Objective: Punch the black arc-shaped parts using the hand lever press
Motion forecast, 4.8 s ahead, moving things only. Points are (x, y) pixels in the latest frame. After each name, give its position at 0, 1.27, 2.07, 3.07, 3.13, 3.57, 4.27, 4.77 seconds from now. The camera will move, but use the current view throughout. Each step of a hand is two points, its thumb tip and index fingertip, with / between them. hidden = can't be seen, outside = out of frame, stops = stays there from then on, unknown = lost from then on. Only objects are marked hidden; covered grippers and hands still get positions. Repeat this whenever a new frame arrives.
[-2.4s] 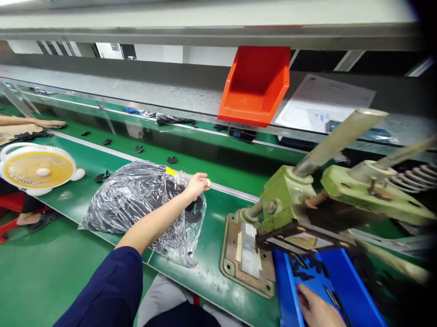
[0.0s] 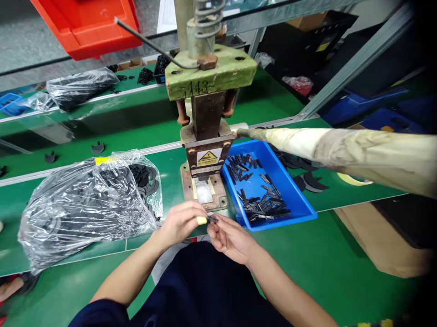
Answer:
tape-wrapped press lever: (331, 149) (283, 182) (262, 189) stops
small black plastic clip: (211, 219) (202, 181) hidden hidden hidden hidden hidden hidden
black arc-shaped part: hidden hidden (147, 187) (193, 190) (194, 190) (195, 191) (192, 191) (191, 188)
left hand: (203, 218)/(208, 217) (198, 193)/(201, 185) (151, 195)/(153, 193) (201, 183)/(190, 181) (201, 184)/(191, 182) (197, 186)/(191, 185) stops
right hand: (216, 217)/(213, 223) (325, 284)/(291, 254) (272, 247)/(276, 253) (269, 245)/(275, 251) (268, 246)/(275, 252) (273, 246)/(277, 252) (278, 247)/(280, 251) (269, 243)/(275, 251)

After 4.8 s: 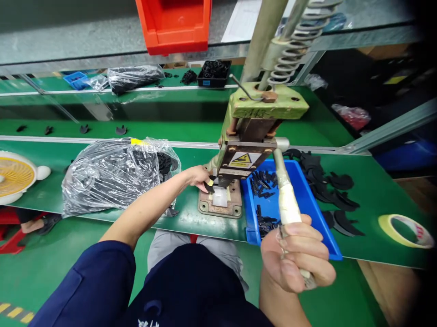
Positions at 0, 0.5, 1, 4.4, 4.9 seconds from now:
black arc-shaped part: hidden hidden (163, 161) (218, 184) (217, 185)
left hand: (213, 187)/(212, 181) (191, 180)/(191, 179) (178, 167)/(177, 166) (219, 183)/(215, 178) unknown
right hand: (288, 253)/(292, 265) (283, 255)/(292, 264) (280, 251)/(286, 263) unknown

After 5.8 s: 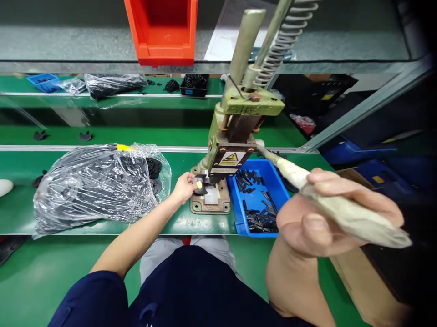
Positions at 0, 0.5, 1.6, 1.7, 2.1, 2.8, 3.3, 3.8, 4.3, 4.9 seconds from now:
tape-wrapped press lever: (307, 183) (304, 158) stops
black arc-shaped part: (199, 190) (193, 201) (157, 144) (154, 143) (144, 141) (120, 137) stops
black arc-shaped part: (199, 185) (187, 198) (155, 141) (153, 141) (143, 139) (120, 136) stops
small black plastic clip: hidden hidden hidden hidden hidden hidden (223, 216) (216, 221) (218, 215) (206, 187)
left hand: (205, 185)/(195, 180) (193, 200)/(192, 191) (159, 144)/(157, 144) unknown
right hand: (310, 215)/(368, 199) (200, 204)/(197, 208) (226, 213)/(220, 213) (241, 205)/(237, 204) unknown

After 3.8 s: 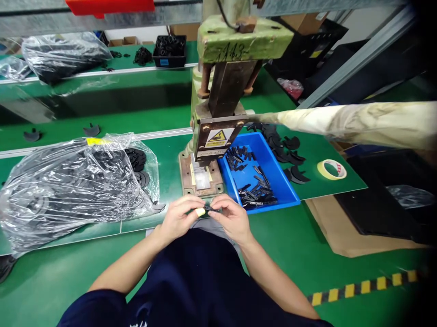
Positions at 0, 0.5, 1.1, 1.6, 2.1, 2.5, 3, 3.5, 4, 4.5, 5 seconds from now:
tape-wrapped press lever: (341, 121) (341, 121) (341, 121) (341, 121) (347, 119) (261, 171) (262, 172) (264, 173) stops
small black plastic clip: (209, 209) (211, 202) (196, 174) (196, 166) (199, 168) (196, 168) hidden hidden hidden hidden hidden
black arc-shaped part: hidden hidden hidden hidden hidden hidden (135, 178) (164, 177) (169, 174) (166, 179) (154, 176)
left hand: (202, 211)/(206, 209) (202, 212)/(209, 206) (193, 177)/(196, 177) (194, 172)/(198, 172) (195, 176)/(200, 173) (194, 176)/(199, 173) (147, 184)/(146, 177) (168, 186)/(169, 177) (164, 180)/(174, 173) (161, 180)/(169, 179) (167, 189)/(167, 186)
right hand: (210, 214)/(212, 209) (210, 204)/(207, 194) (225, 200)/(220, 202) (262, 199)/(252, 201) unknown

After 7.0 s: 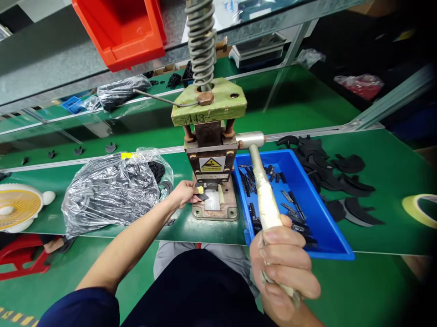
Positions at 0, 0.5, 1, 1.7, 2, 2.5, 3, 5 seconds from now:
black arc-shaped part: hidden hidden hidden (162, 213) (176, 213) (181, 204) (185, 200) (202, 189)
left hand: (205, 191)/(199, 191) (201, 190)/(200, 184) (204, 192)/(200, 190) (163, 225)/(166, 221) (177, 218)/(177, 218) (177, 212)/(181, 209) (177, 203)/(184, 195) (200, 187)/(206, 188)

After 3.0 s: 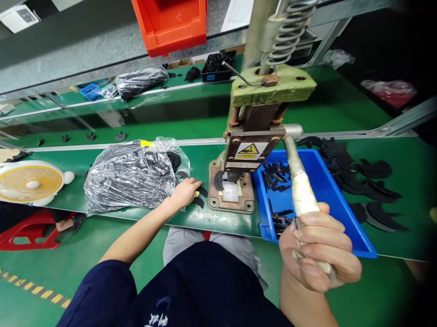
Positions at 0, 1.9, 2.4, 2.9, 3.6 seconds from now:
tape-wrapped press lever: (305, 198) hidden (304, 195) (309, 197) outside
black arc-shaped part: (202, 190) (221, 180) (223, 181) (218, 181) (211, 179)
left hand: (194, 192)/(201, 185) (219, 179)/(224, 180) (227, 183)/(228, 175) unknown

